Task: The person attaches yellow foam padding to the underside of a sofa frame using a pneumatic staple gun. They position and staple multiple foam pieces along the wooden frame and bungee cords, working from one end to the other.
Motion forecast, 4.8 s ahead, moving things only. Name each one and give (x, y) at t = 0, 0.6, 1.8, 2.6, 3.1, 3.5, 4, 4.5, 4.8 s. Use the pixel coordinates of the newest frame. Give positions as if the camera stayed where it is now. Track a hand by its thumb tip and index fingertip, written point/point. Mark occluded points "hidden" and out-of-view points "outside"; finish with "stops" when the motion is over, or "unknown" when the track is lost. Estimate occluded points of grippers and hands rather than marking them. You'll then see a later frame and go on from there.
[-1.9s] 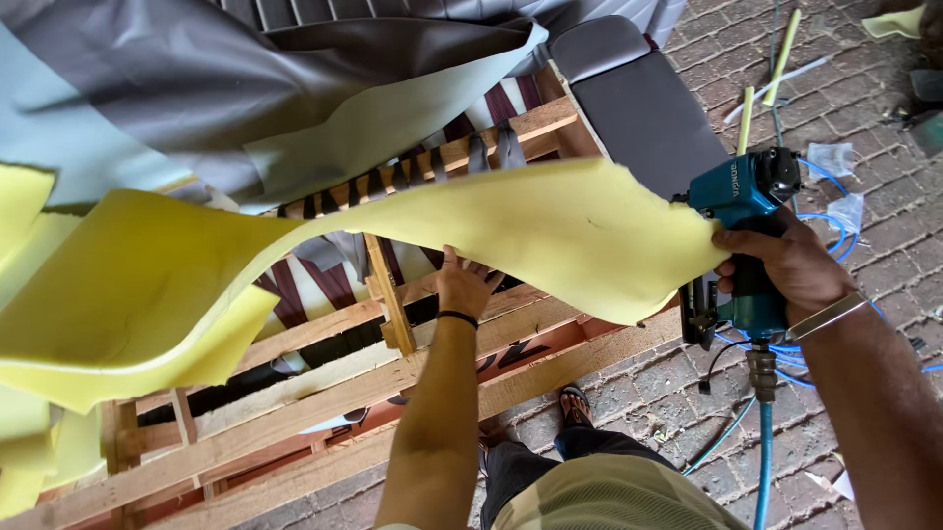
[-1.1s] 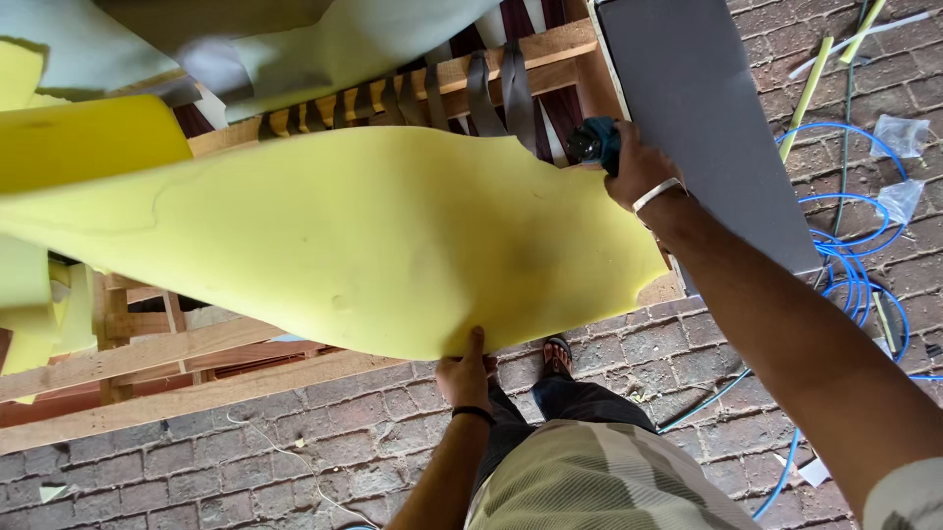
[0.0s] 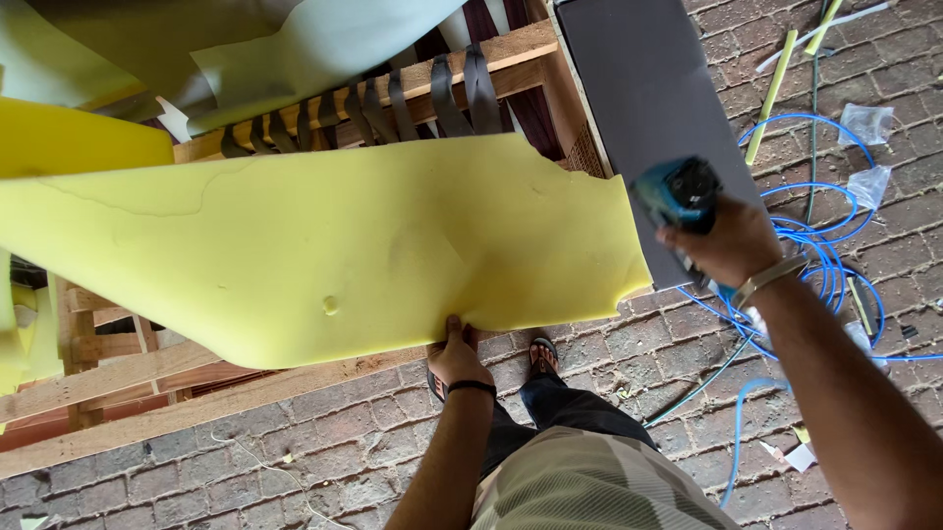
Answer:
teal pneumatic staple gun: (687, 213) (647, 253) (650, 293) (505, 334) (427, 362) (351, 381) (307, 371) (332, 376) (334, 369)
long yellow foam sheet: (280, 250) (271, 254) (255, 294) (220, 283) (220, 283) (220, 283) (251, 265) (77, 292) outside
blue air hose: (737, 434) (739, 431) (743, 453) (635, 445) (525, 509) (447, 523) hidden hidden hidden
left hand: (451, 316)/(448, 314) (451, 323)/(471, 301) (455, 352)/(474, 316) (322, 364)/(342, 332) (266, 372)/(274, 359) (261, 396)/(275, 381) (142, 350)/(187, 350) outside outside
right hand: (661, 239)/(675, 222) (629, 265)/(641, 271) (637, 309)/(646, 318) (501, 358)/(517, 351) (419, 384)/(440, 386) (346, 400)/(367, 397) (298, 394)/(327, 381) (319, 392)/(340, 399) (322, 386)/(343, 391)

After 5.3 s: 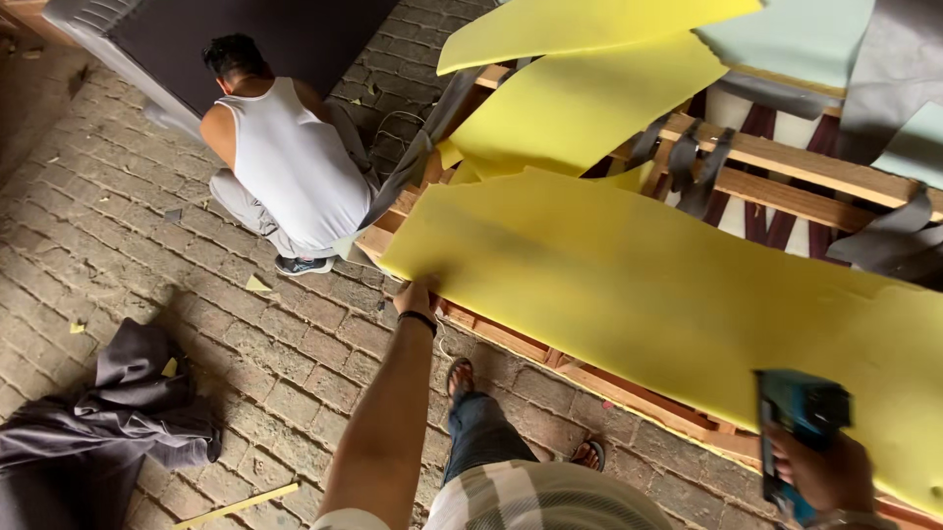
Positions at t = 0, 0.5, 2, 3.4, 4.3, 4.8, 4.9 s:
teal pneumatic staple gun: (800, 427) (538, 345) (397, 234) (432, 215) (410, 219) (388, 228) (381, 228)
long yellow foam sheet: (707, 317) (616, 283) (501, 240) stops
gray upholstery fabric flap: (410, 162) (410, 162) (392, 203) (396, 215) (397, 231) (397, 203) (399, 197)
blue air hose: hidden (521, 480) (457, 305) (458, 311) (428, 330) (329, 305) (313, 301)
left hand: (425, 265)/(423, 275) (417, 226)/(418, 231) (374, 268)/(378, 269) (394, 176)/(405, 157) (422, 198)/(425, 201) (418, 200)/(423, 203) (424, 193)/(428, 198)
right hand: (772, 430)/(780, 443) (514, 345)/(532, 355) (394, 251)/(403, 256) (416, 230)/(430, 239) (396, 236)/(409, 231) (361, 226)/(361, 240) (357, 223)/(358, 239)

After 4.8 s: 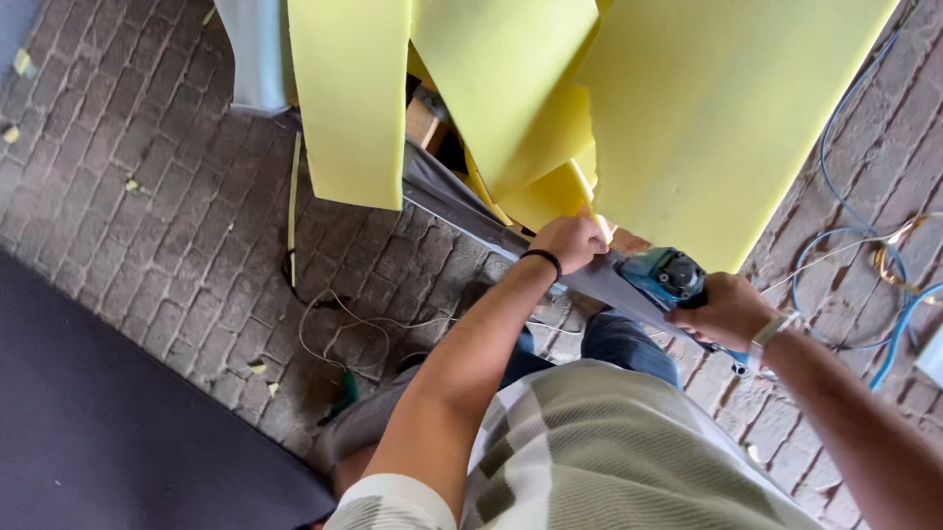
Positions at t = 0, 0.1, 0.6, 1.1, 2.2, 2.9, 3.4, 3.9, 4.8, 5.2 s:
teal pneumatic staple gun: (670, 284) (668, 293) (632, 268) (644, 280) (715, 370) (684, 368) (725, 379) (739, 371) (721, 357) (756, 354)
gray upholstery fabric flap: (604, 280) (595, 277) (555, 266) (555, 262) (636, 281) (636, 285) (629, 278) (639, 285) (652, 294) (647, 293)
blue air hose: (899, 336) (892, 358) (777, 448) (749, 448) (822, 519) (762, 485) (808, 486) (816, 476) (817, 391) (859, 385)
left hand: (605, 250)/(599, 247) (594, 242)/(593, 241) (564, 219)/(555, 222) (553, 194)/(553, 196) (691, 312)/(678, 305) (683, 311)/(672, 309) (684, 300)/(673, 297) (661, 332)/(666, 319) (652, 280)/(650, 291) (676, 242)/(660, 258)
right hand: (671, 320)/(688, 321) (665, 326)/(682, 326) (611, 262)/(622, 283) (629, 284)/(634, 299) (713, 365)/(710, 377) (689, 358)/(674, 355) (729, 373)/(709, 371) (732, 374)/(719, 368) (717, 368)/(712, 343) (747, 361)/(742, 347)

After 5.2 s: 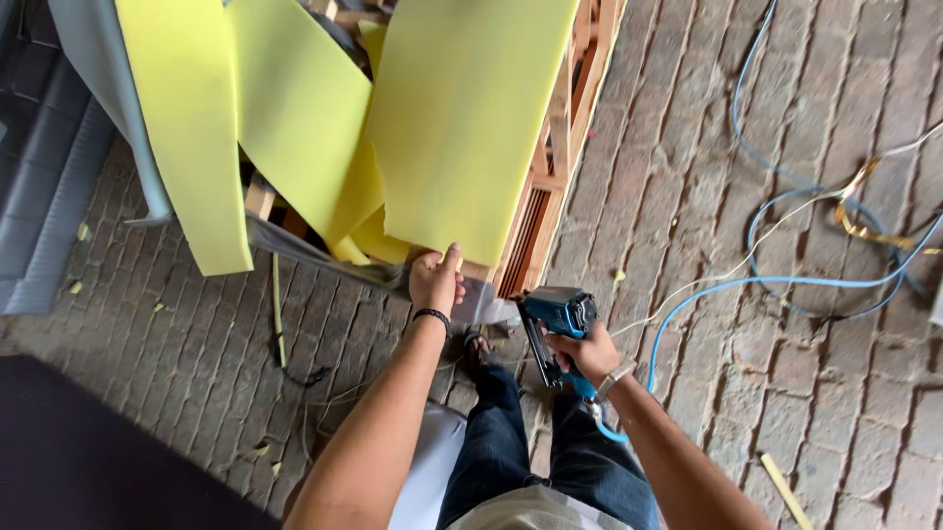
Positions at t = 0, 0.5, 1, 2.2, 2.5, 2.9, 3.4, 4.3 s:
teal pneumatic staple gun: (558, 330) (562, 259) (537, 239) (486, 178) (640, 13) outside outside outside
long yellow foam sheet: (471, 103) (463, 44) (449, 74) outside stops
blue air hose: (659, 339) (750, 381) (767, 305) (685, 163) (777, 106) (853, 58) outside outside
left hand: (455, 243)/(454, 261) (432, 237)/(431, 247) (448, 246)/(447, 262) (376, 206)/(357, 194) (558, 109)/(534, 71) (566, 30)/outside outside (562, 36)/(524, 32)
right hand: (549, 338)/(546, 326) (547, 277)/(565, 279) (532, 266)/(552, 261) (483, 200)/(497, 194) (628, 47)/(645, 41) (695, 6)/(710, 1) outside outside

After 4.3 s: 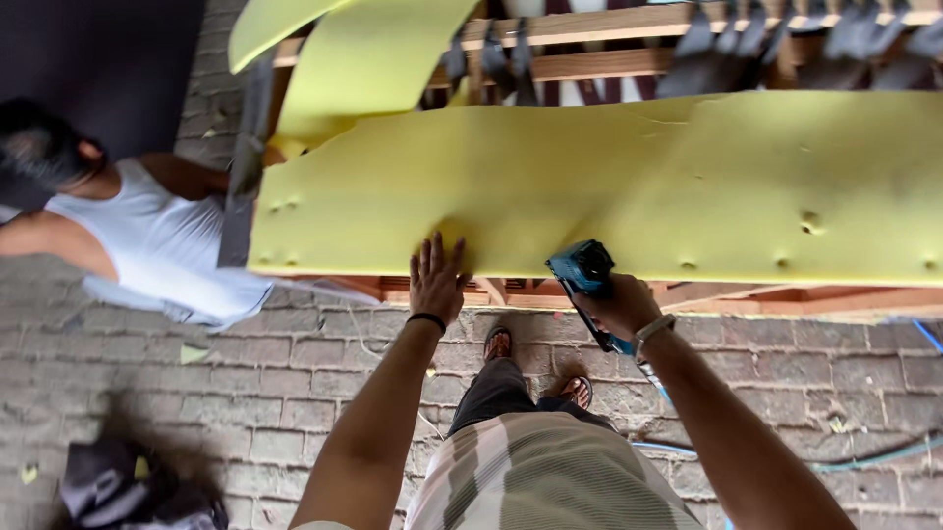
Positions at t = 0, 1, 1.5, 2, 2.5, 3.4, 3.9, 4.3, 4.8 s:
teal pneumatic staple gun: (586, 283) (385, 196) (591, 196) (849, 190) outside (638, 140) (516, 173) (511, 173) (506, 166)
wide yellow foam piece: (368, 66) (368, 66) (368, 66) (368, 66) (368, 66) (368, 66) (368, 66) (376, 20) (302, 14)
narrow yellow foam piece with jagged end: (280, 22) (280, 22) (280, 22) (280, 22) (280, 22) (280, 22) (280, 22) outside outside
blue air hose: (663, 395) (477, 331) (631, 370) (854, 385) outside hidden hidden hidden hidden
left hand: (469, 271)/(461, 237) (374, 217)/(371, 187) (435, 208)/(416, 174) (643, 224)/(622, 172) (675, 214)/(645, 166) (546, 187)/(530, 160) (355, 90)/(316, 72) (315, 17)/outside outside
right hand: (581, 297)/(594, 305) (429, 224)/(444, 233) (607, 225)/(615, 244) (806, 225)/(810, 244) outside (623, 216)/(639, 165) (535, 238)/(545, 196) (533, 236)/(548, 199) (515, 220)/(531, 182)

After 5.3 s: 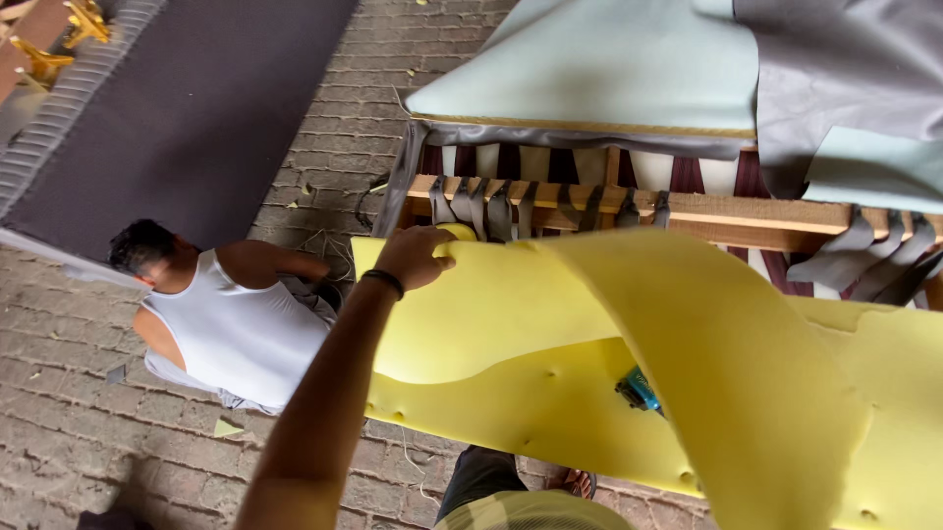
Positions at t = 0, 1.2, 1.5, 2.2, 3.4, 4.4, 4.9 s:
wide yellow foam piece: (494, 309) (506, 330) (522, 282) (468, 350) (486, 315) (499, 303) (505, 300)
narrow yellow foam piece with jagged end: (737, 368) (672, 255) stops
left hand: (452, 265)/(454, 240) (464, 285)/(448, 271) (456, 264)/(447, 255) (483, 207)/(480, 208) (450, 217)/(448, 211) (448, 269)/(449, 263) (447, 270)/(448, 262)
right hand: (661, 405)/(678, 380) (610, 266)/(614, 248) (588, 149)/(587, 127) (499, 246)/(488, 245) (553, 208)/(564, 217) (546, 277)/(544, 279) (554, 276)/(551, 285)

